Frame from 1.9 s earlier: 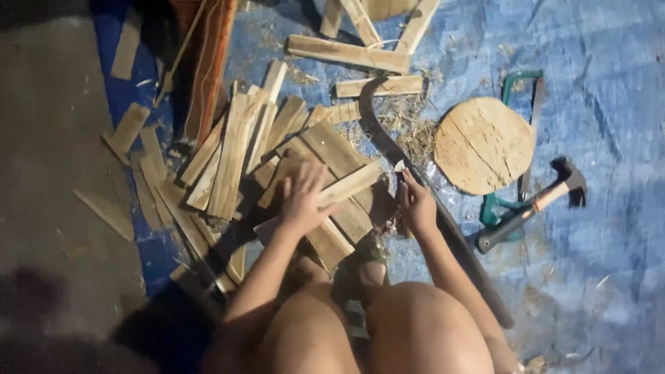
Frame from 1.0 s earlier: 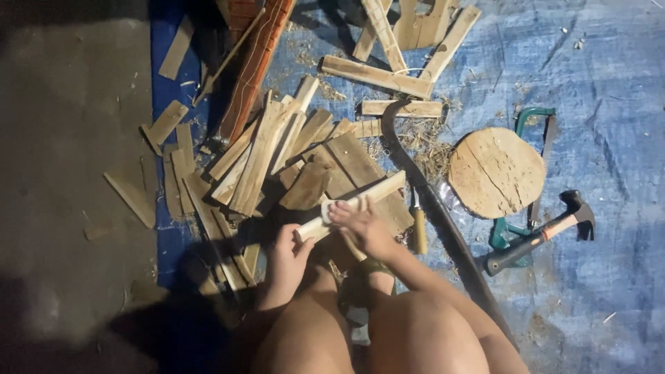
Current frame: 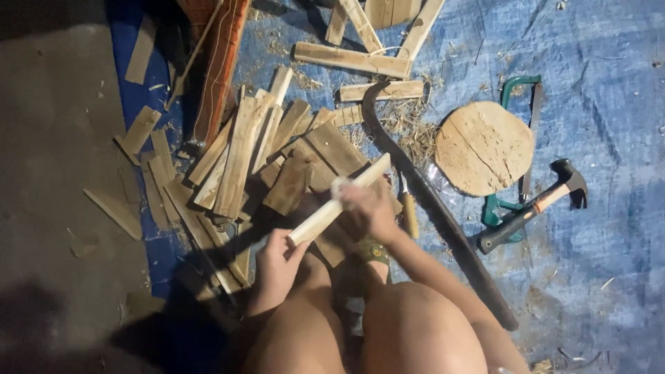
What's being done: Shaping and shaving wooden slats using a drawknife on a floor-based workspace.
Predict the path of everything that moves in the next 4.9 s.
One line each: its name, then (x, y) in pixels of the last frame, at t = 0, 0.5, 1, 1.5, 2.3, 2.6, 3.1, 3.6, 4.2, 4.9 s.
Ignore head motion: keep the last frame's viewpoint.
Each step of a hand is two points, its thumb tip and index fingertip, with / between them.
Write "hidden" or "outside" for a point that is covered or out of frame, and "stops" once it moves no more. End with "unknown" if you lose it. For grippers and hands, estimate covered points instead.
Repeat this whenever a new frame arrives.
pale wooden slat: (339, 201) (335, 201) (340, 201) (337, 203) (338, 200) (342, 199) (292, 159) (265, 149) (279, 139) (279, 139)
small piece of sandpaper: (340, 188) (348, 179) (357, 172) (367, 165) (413, 185) (408, 184) (406, 183) (410, 186) stops
left hand: (309, 245)/(293, 236) (303, 244)/(291, 241) (317, 253)/(298, 226) (318, 253)/(300, 232) (314, 245)/(299, 232) (305, 235)/(301, 235) (269, 217)/(272, 219) (242, 192)/(245, 195) (238, 203)/(253, 215) (229, 202)/(235, 205)
right hand: (347, 202)/(344, 204) (359, 204)/(355, 187) (365, 202)/(357, 189) (370, 186)/(367, 170) (414, 190)/(413, 185) (412, 190)/(410, 188) (411, 190)/(407, 190) (414, 191)/(412, 192) stops

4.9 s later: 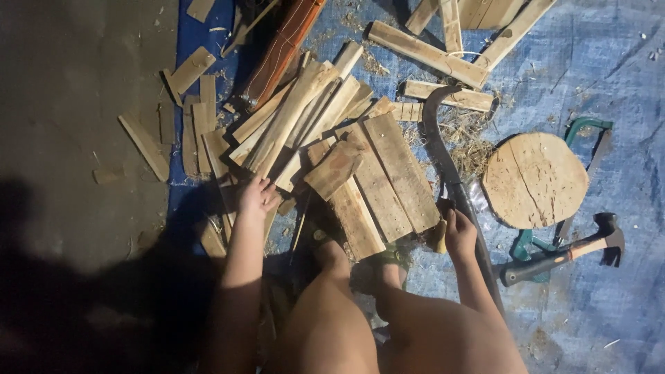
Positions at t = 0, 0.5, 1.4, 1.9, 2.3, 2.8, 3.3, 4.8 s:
brownish wooden slat: (286, 119) (285, 112) (294, 117) (394, 209) (424, 213) (426, 217) (431, 220) (432, 223)
small piece of sandpaper: (445, 205) (449, 206) (455, 204) (448, 195) (369, 201) (380, 194) (399, 183) (393, 184)
left hand: (258, 173)/(261, 177) (260, 158)/(248, 158) (274, 163)/(271, 166) (331, 227)/(334, 215) (343, 239)/(344, 224) (336, 244)/(340, 224) (338, 249)/(345, 226) (333, 255)/(344, 230)
right hand: (450, 212)/(448, 209) (452, 213)/(451, 210) (458, 213)/(456, 210) (446, 207)/(448, 198) (374, 227)/(364, 211) (385, 220)/(378, 203) (409, 204)/(394, 195) (415, 198)/(391, 191)

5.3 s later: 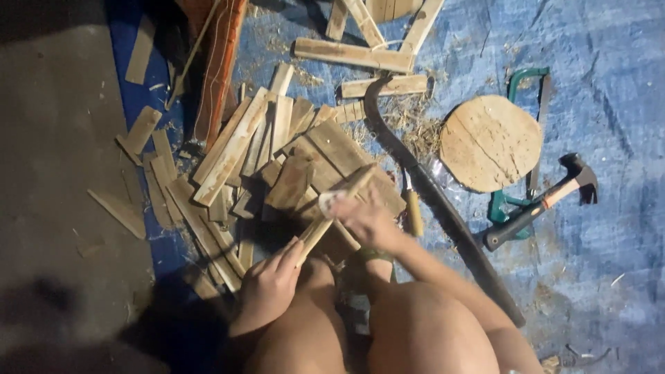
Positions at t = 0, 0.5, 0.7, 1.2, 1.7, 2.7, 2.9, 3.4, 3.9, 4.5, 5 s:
brownish wooden slat: (332, 211) (330, 214) (330, 213) (332, 209) (331, 210) (332, 206) (333, 205) (333, 204) (334, 206) (331, 201) (324, 200)
small piece of sandpaper: (330, 203) (366, 164) (356, 172) (335, 191) (380, 159) (376, 154) (375, 152) (374, 151) (374, 150) (344, 173) (313, 197)
left hand: (294, 269)/(299, 240) (294, 266)/(297, 240) (295, 267)/(297, 238) (292, 264)/(297, 236) (294, 263)/(297, 237) (298, 262)/(301, 234) (298, 264)/(301, 235) (301, 263)/(303, 233) (302, 262)/(299, 235) (301, 260)/(298, 233) (294, 252)/(288, 236)
right hand: (341, 220)/(331, 207) (373, 184)/(367, 176) (371, 181)/(353, 186) (346, 214)/(336, 202) (389, 164)/(387, 160) (372, 171)/(371, 164) (368, 163)/(375, 159) (370, 162)/(372, 159) (377, 155)/(383, 128) (357, 221)/(343, 199) (319, 222)/(309, 207)

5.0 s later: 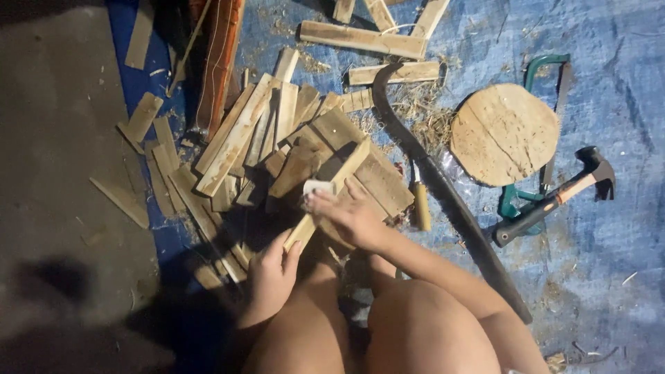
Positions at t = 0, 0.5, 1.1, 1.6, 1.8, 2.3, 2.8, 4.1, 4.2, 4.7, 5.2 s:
brownish wooden slat: (327, 195) (325, 192) (328, 191) (328, 194) (330, 197) (330, 201) (311, 183) (259, 139) stops
small piece of sandpaper: (316, 192) (324, 169) (331, 166) (327, 178) (339, 171) (344, 164) (398, 161) (389, 169) stops
left hand: (296, 248)/(290, 232) (302, 243)/(296, 231) (307, 251)/(301, 227) (305, 255)/(309, 229) (304, 252)/(315, 234) (314, 249)/(325, 238) (294, 236)/(285, 217) (220, 220)/(214, 222) (237, 228)/(207, 239) (249, 243)/(230, 248) (259, 266)/(231, 246)
right hand: (322, 218)/(311, 202) (335, 191)/(325, 179) (354, 181)/(344, 164) (343, 200)/(324, 182) (348, 184)/(339, 177) (354, 180)/(342, 166) (402, 169)/(401, 158) (381, 197)/(378, 178) (383, 195)/(380, 181) (381, 191)/(383, 174) (382, 191)/(383, 173)

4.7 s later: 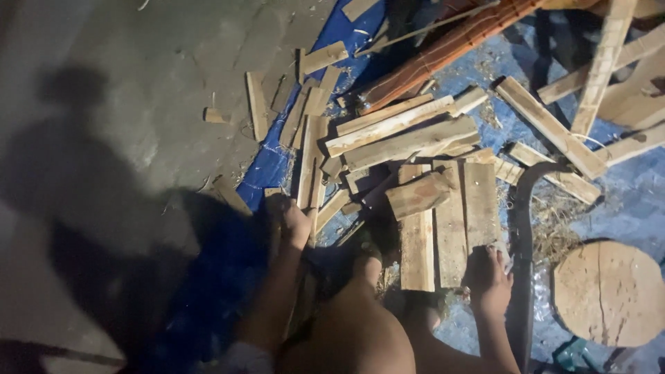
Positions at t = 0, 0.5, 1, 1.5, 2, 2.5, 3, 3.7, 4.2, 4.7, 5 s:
long split wooden slat: (311, 177) (314, 171) (404, 200) (424, 255) (422, 256) (437, 266) (457, 257) (457, 262) (454, 256) (458, 254) (463, 253)
small piece of sandpaper: (497, 252) (504, 254) (500, 254) (481, 225) (466, 230) (470, 239) (448, 228) (491, 226) (466, 233) (449, 243) (454, 241)
left hand: (313, 210)/(295, 201) (310, 235)/(299, 201) (333, 248)/(351, 252) (354, 254)/(369, 267) (356, 250)/(369, 259) (364, 257)/(364, 276) (391, 267)/(398, 265) (392, 280)/(399, 252) (384, 278)/(401, 236) stops
right hand: (470, 263)/(483, 250) (476, 264)/(488, 250) (475, 277)/(495, 250) (478, 241)/(475, 227) (463, 241)/(449, 226) (460, 260)/(463, 246) (443, 256)/(446, 236) (499, 243)/(505, 226) (462, 258)/(467, 238) (444, 266)/(442, 254) (444, 267)/(444, 240)

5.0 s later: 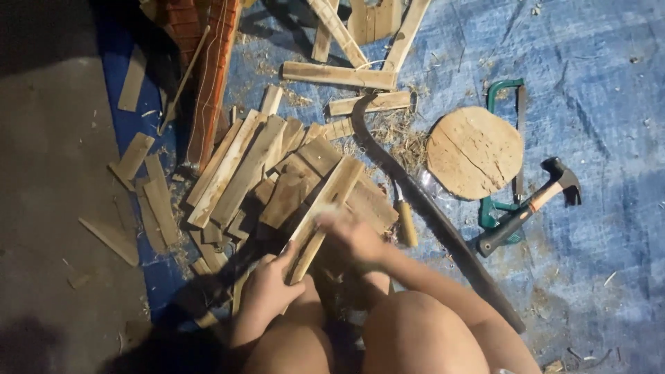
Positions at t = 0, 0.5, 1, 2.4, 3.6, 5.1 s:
long split wooden slat: (320, 223) (324, 224) (320, 223) (313, 224) (312, 216) (262, 169)
small piece of sandpaper: (326, 214) (315, 235) (313, 201) (346, 165) (365, 190) (357, 189)
left hand: (298, 286)/(294, 243) (303, 289)/(296, 245) (301, 286)/(294, 245) (284, 278)/(289, 237) (287, 280)/(280, 241) (205, 206)/(205, 210)
right hand: (336, 238)/(318, 221) (333, 259)/(313, 249) (319, 200)/(306, 207) (357, 180)/(347, 168) (379, 211)/(368, 194) (358, 211)/(354, 196)

